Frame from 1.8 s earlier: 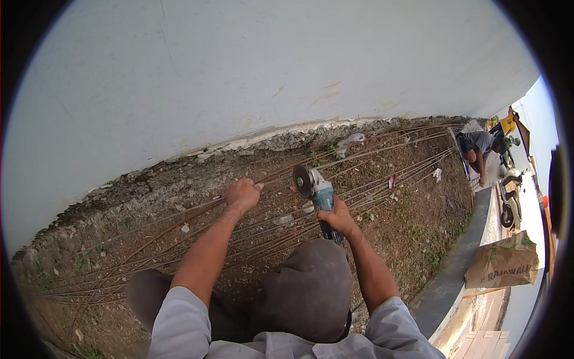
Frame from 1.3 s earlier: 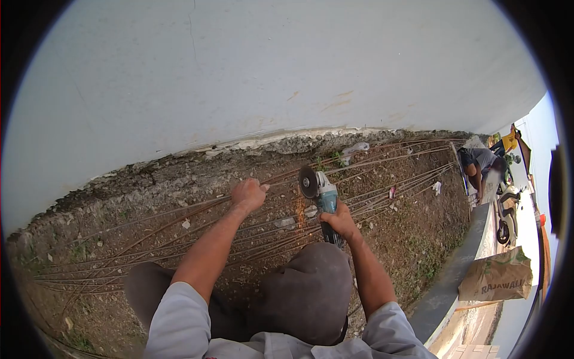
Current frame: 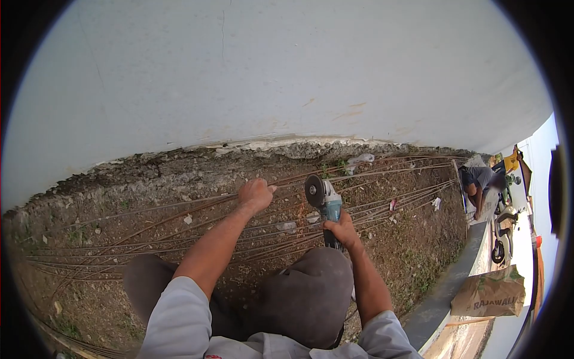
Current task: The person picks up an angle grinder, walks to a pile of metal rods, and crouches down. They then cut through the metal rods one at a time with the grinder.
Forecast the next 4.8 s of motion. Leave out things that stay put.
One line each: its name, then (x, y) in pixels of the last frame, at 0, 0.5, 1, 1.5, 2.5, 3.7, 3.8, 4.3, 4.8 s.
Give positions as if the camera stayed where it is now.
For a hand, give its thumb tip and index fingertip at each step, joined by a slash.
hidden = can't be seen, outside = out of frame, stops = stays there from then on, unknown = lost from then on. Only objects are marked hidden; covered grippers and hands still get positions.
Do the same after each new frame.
teal angle grinder: (330, 208) (331, 208) (332, 205) (331, 201) (330, 197) (329, 196) (330, 197) (331, 200) (331, 203)
right hand: (325, 223)/(329, 211) (325, 222)/(329, 210) (326, 221)/(331, 210) (326, 215)/(330, 206) (326, 211)/(330, 205) (326, 210)/(330, 205) (326, 210)/(331, 205) (326, 215)/(329, 209) (328, 218)/(332, 212)

